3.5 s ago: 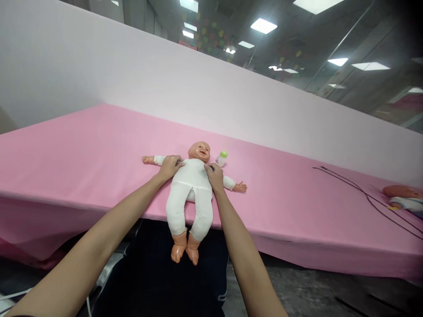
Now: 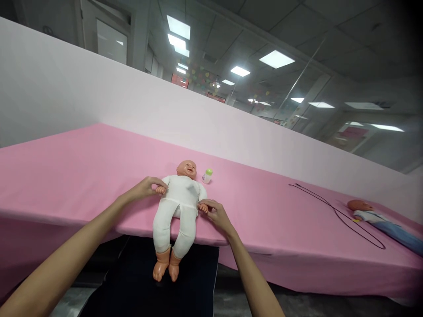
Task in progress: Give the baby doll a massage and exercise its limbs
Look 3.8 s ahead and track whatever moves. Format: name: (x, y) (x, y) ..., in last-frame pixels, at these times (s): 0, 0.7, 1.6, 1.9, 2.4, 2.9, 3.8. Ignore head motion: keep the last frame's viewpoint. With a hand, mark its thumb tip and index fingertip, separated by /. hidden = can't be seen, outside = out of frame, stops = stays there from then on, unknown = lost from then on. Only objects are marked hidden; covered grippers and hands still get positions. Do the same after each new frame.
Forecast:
left hand: (166, 192)/(166, 191) (163, 192)/(166, 186) (161, 195)/(167, 190) (158, 173)/(153, 172) (147, 174)/(142, 166) (188, 172)/(189, 164) (211, 163)/(221, 171)
right hand: (201, 208)/(198, 205) (207, 210)/(201, 205) (204, 214)/(197, 206) (217, 188)/(217, 191) (220, 194)/(226, 197) (220, 185)/(224, 178) (209, 176)/(207, 165)

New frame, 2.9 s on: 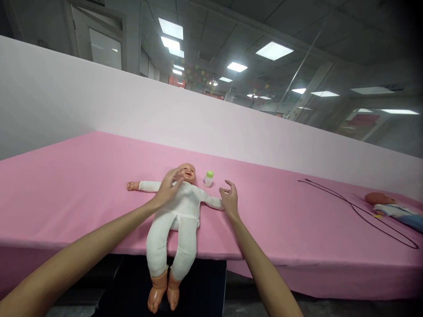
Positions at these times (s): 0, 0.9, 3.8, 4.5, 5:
left hand: (184, 178)/(185, 169) (209, 167)/(221, 174) (187, 282)/(222, 255) unknown
right hand: (221, 189)/(226, 181) (207, 181)/(205, 168) unknown

